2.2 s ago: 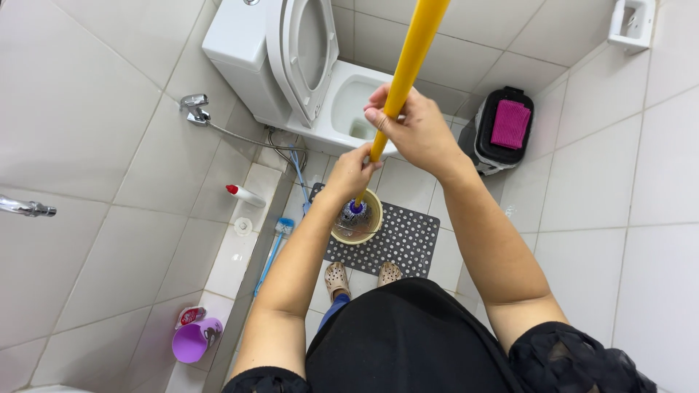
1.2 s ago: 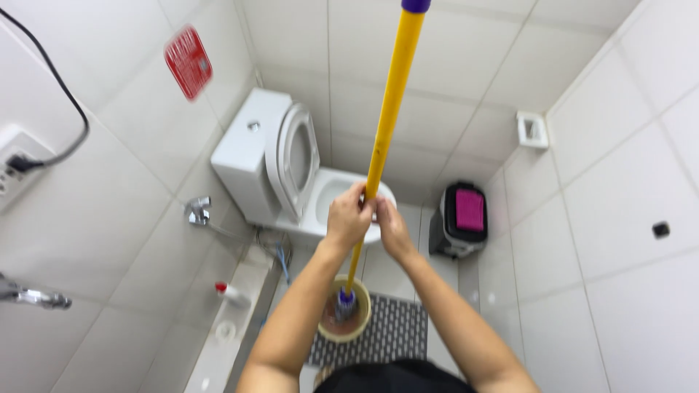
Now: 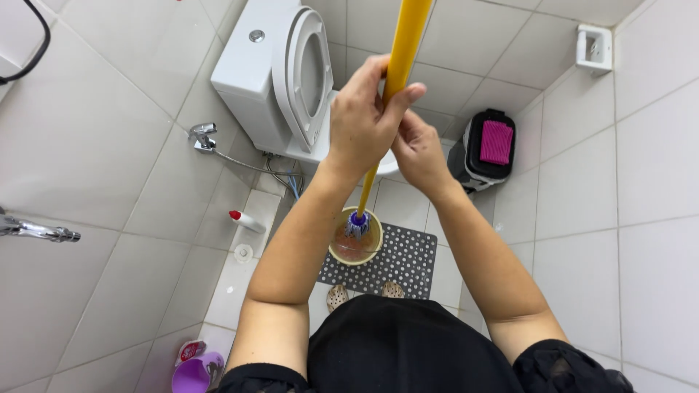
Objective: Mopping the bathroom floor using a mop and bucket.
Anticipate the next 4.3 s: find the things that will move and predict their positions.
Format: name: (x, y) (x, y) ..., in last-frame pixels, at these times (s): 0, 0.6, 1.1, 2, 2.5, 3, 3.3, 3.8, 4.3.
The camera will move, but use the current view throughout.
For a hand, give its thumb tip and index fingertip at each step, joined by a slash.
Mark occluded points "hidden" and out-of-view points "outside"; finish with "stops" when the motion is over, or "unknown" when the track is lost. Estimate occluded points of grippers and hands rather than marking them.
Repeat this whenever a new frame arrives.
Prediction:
yellow-handled string mop with purple grip: (386, 126) (382, 180) (376, 179) (378, 172) (373, 190) (370, 177) (370, 162) (381, 194) (362, 209)
left hand: (421, 88)/(402, 69) (388, 181)/(386, 178) (381, 174)/(381, 166) (429, 95)/(408, 100) (382, 185)/(374, 185) (390, 150)/(379, 152) (407, 96)/(390, 101) (390, 185)/(388, 178) (369, 209)/(369, 199)
right hand: (384, 125)/(378, 114) (379, 193)/(376, 194) (370, 208)/(371, 193) (374, 181)/(369, 175) (368, 202)/(366, 198) (365, 197)/(364, 187) (365, 172)/(364, 167) (372, 201)/(369, 197) (360, 219)/(357, 216)

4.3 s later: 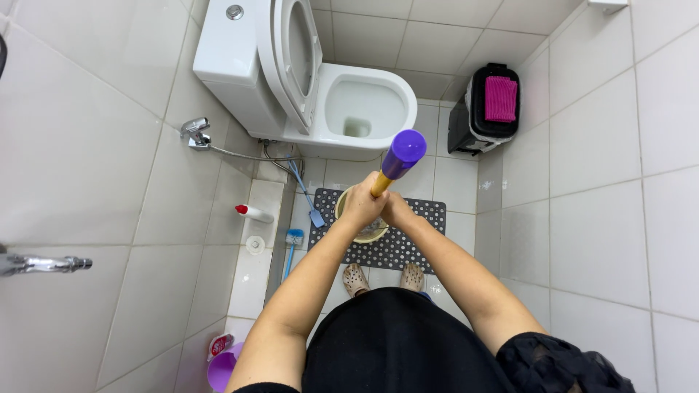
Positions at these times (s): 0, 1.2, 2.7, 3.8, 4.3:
yellow-handled string mop with purple grip: (377, 191) (416, 197) (487, 179) (477, 181) (500, 264)
left hand: (387, 191)/(385, 181) (441, 186)/(425, 179) (665, 73)/(636, 85) (506, 185)/(500, 173) (623, 353)/(624, 323)
right hand: (374, 200)/(370, 198) (407, 200)/(400, 192) (470, 159)/(466, 152) (466, 187)/(462, 174) (463, 229)/(463, 217)

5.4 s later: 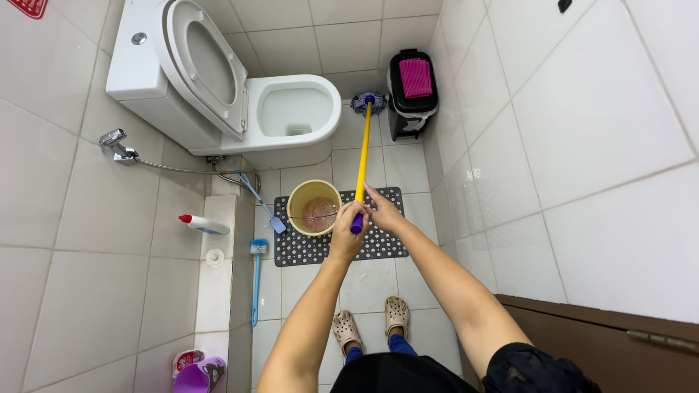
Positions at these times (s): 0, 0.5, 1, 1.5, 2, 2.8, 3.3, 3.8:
yellow-handled string mop with purple grip: (360, 183) (386, 211) (374, 185) (396, 194) (378, 185) (376, 198) (318, 159) (273, 131)
left hand: (366, 216)/(363, 211) (433, 267)/(437, 257) (411, 233)/(413, 227) (454, 252)/(457, 245) (409, 230)/(411, 227) (375, 253)/(375, 244) (289, 125)/(289, 133) (229, 106)/(223, 117)
right hand: (365, 209)/(364, 182) (377, 228)/(378, 228) (373, 215)/(370, 199) (390, 208)/(396, 214) (363, 203)/(373, 208) (356, 228)/(355, 214) (315, 170)/(319, 154) (283, 145)/(278, 138)

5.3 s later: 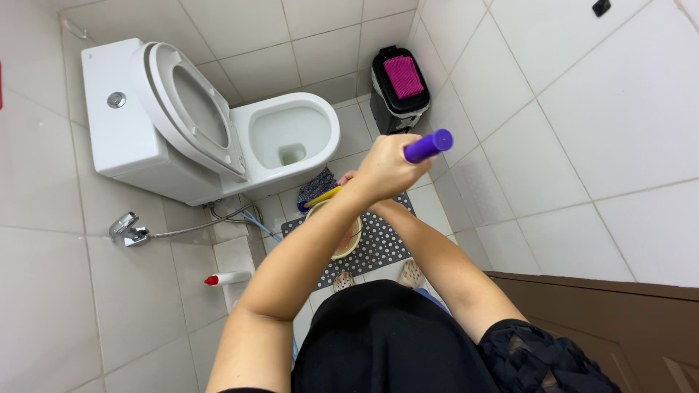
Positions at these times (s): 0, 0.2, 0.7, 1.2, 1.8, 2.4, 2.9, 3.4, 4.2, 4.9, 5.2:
yellow-handled string mop with purple grip: (344, 188) (363, 190) (463, 206) (500, 253) outside outside outside outside outside outside outside
left hand: (431, 158)/(420, 163) (457, 169)/(441, 173) (563, 217)/(544, 219) (562, 278)/(544, 284) outside outside outside outside outside outside outside
right hand: (337, 191)/(338, 187) (353, 194)/(353, 192) (449, 186)/(446, 193) (476, 240)/(474, 238) (497, 370)/(488, 355) outside outside outside outside/(498, 389) outside outside

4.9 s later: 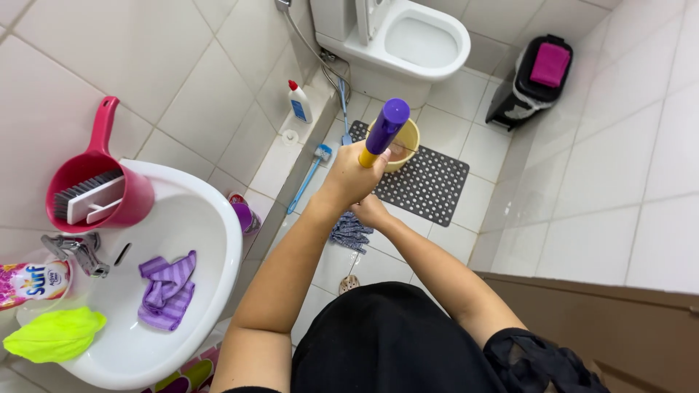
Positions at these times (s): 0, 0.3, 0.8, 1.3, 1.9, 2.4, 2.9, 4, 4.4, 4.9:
yellow-handled string mop with purple grip: (360, 186) (325, 156) (369, 117) (385, 76) (383, 145) (446, 155) (489, 132) (332, 145) (309, 130) (308, 90)
left hand: (387, 151)/(383, 154) (340, 92)/(336, 105) (392, 20)/(385, 37) outside (418, 111)/(408, 125) (466, 116)/(459, 129) (501, 104)/(496, 115) (361, 62)/(350, 95) (291, 77)/(290, 91) (256, 53)/(270, 71)
right hand: (343, 203)/(344, 196) (338, 181)/(330, 164) (375, 153)/(359, 149) (364, 117)/(358, 117) (373, 161)/(369, 159) (435, 177)/(429, 169) (475, 150)/(472, 137) (331, 169)/(327, 163) (338, 159)/(327, 160) (343, 167)/(338, 171)

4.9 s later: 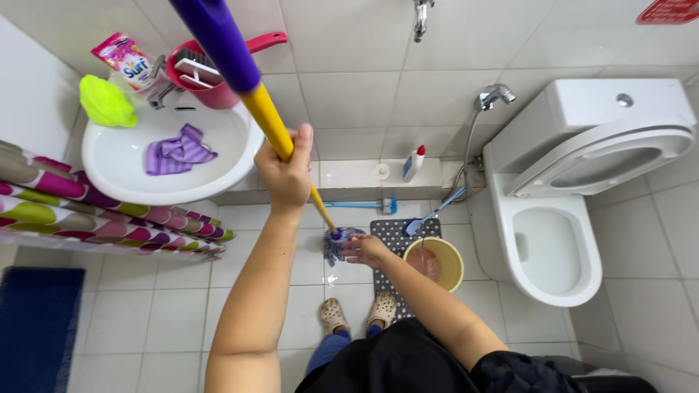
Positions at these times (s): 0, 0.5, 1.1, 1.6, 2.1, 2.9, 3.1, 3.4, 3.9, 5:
yellow-handled string mop with purple grip: (308, 186) (329, 185) (337, 139) (325, 163) (294, 190) (323, 210) (319, 237) (325, 260) (293, 336) (267, 357)
left hand: (305, 128)/(304, 147) (264, 99)/(249, 80) (326, 111)/(322, 112) (329, 155)/(326, 152) (295, 180)/(292, 180) (333, 199)/(329, 198) (300, 219)/(301, 214) (315, 254)/(317, 272) (280, 333)/(287, 352) (243, 382)/outside
right hand: (351, 238)/(348, 234) (341, 207)/(346, 204) (340, 153)/(343, 145) (337, 174)/(333, 156) (301, 203)/(299, 190) (336, 229)/(334, 225) (330, 237)/(323, 229) (333, 261)/(329, 246) (297, 344)/(294, 336) (282, 340)/(267, 326)

